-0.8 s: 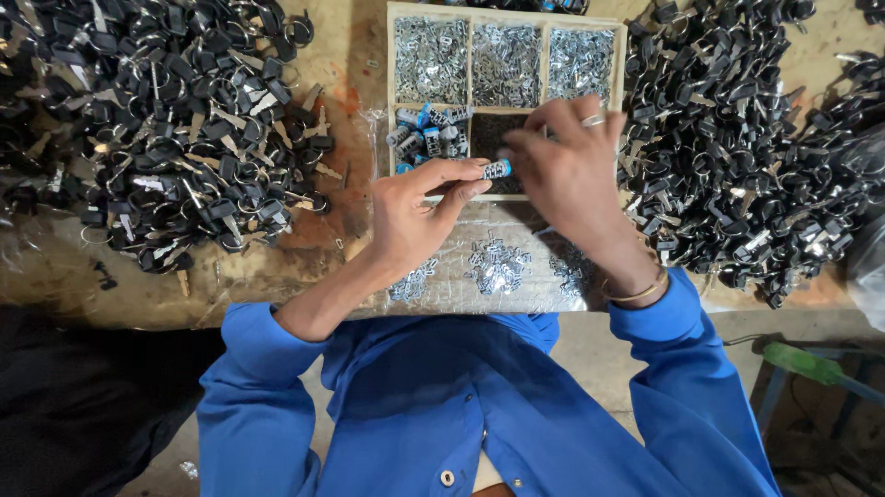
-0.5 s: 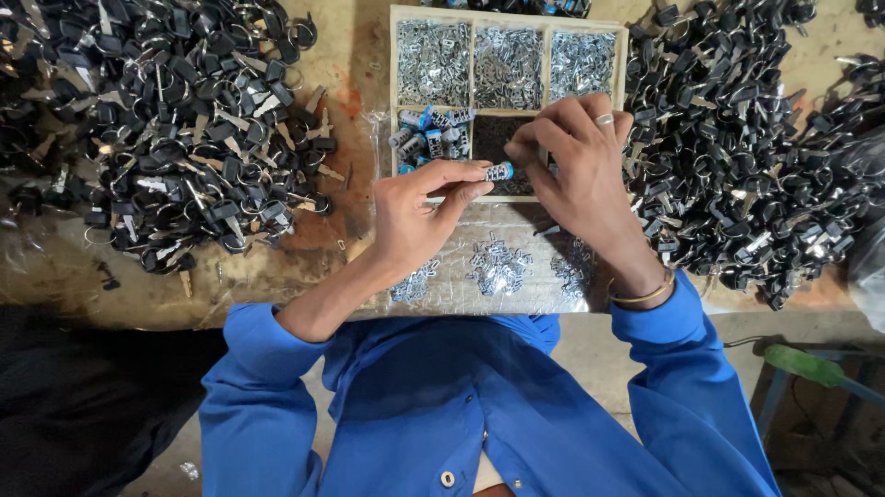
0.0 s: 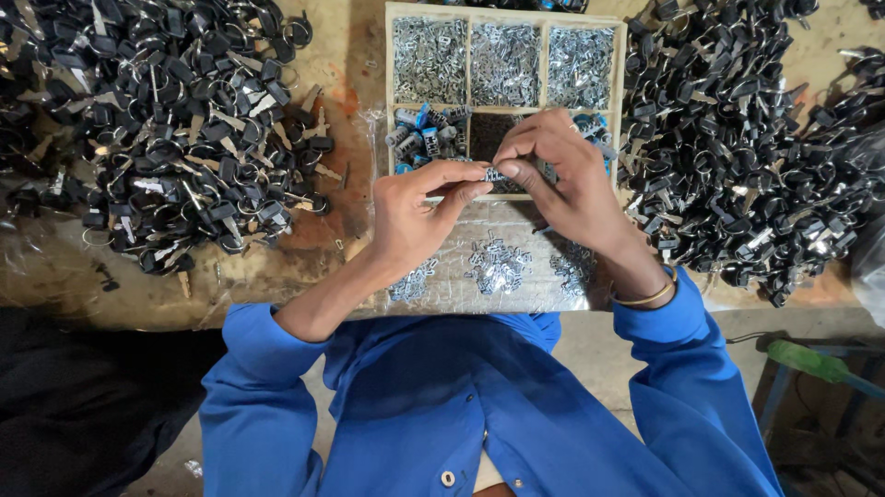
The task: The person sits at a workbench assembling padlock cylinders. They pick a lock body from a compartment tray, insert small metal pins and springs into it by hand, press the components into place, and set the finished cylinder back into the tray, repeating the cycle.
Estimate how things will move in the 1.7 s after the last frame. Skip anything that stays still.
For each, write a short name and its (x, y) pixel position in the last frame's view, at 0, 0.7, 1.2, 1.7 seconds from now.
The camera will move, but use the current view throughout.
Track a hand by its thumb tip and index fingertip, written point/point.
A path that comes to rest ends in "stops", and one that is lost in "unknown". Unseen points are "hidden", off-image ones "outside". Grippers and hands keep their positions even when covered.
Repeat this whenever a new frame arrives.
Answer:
right hand: (502, 168)/(507, 156) (503, 174)/(505, 161) (528, 170)/(519, 155) (540, 191)/(507, 187)

